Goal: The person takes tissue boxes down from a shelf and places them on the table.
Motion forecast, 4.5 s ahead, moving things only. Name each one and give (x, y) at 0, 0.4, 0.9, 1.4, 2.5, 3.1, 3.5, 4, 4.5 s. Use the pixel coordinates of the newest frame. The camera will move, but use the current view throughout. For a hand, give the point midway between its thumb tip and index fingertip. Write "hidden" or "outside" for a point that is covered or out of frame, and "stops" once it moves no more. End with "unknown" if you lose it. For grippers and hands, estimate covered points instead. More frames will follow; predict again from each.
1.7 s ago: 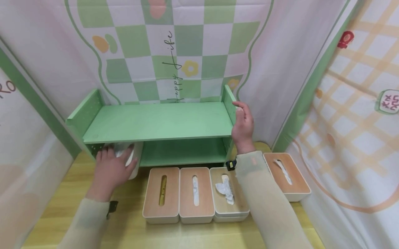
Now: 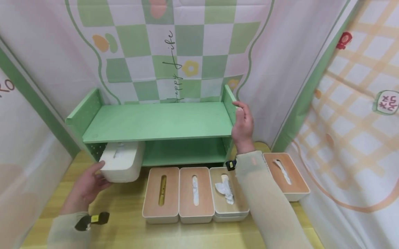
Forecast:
white tissue box: (123, 159) (127, 160) (127, 162) (122, 169) (112, 196) (114, 199) (117, 197) (120, 197) (127, 195)
left hand: (114, 161) (117, 158) (120, 166) (114, 173) (100, 205) (104, 208) (110, 202) (112, 200) (119, 198)

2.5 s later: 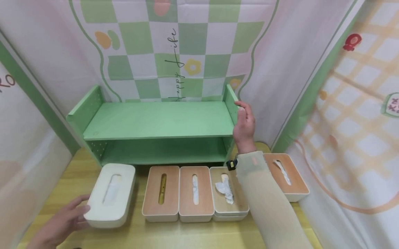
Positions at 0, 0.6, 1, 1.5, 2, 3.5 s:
white tissue box: (112, 194) (113, 198) (117, 195) (119, 195) (126, 194) (130, 194)
left hand: (100, 203) (103, 206) (110, 201) (112, 199) (119, 196) (123, 197)

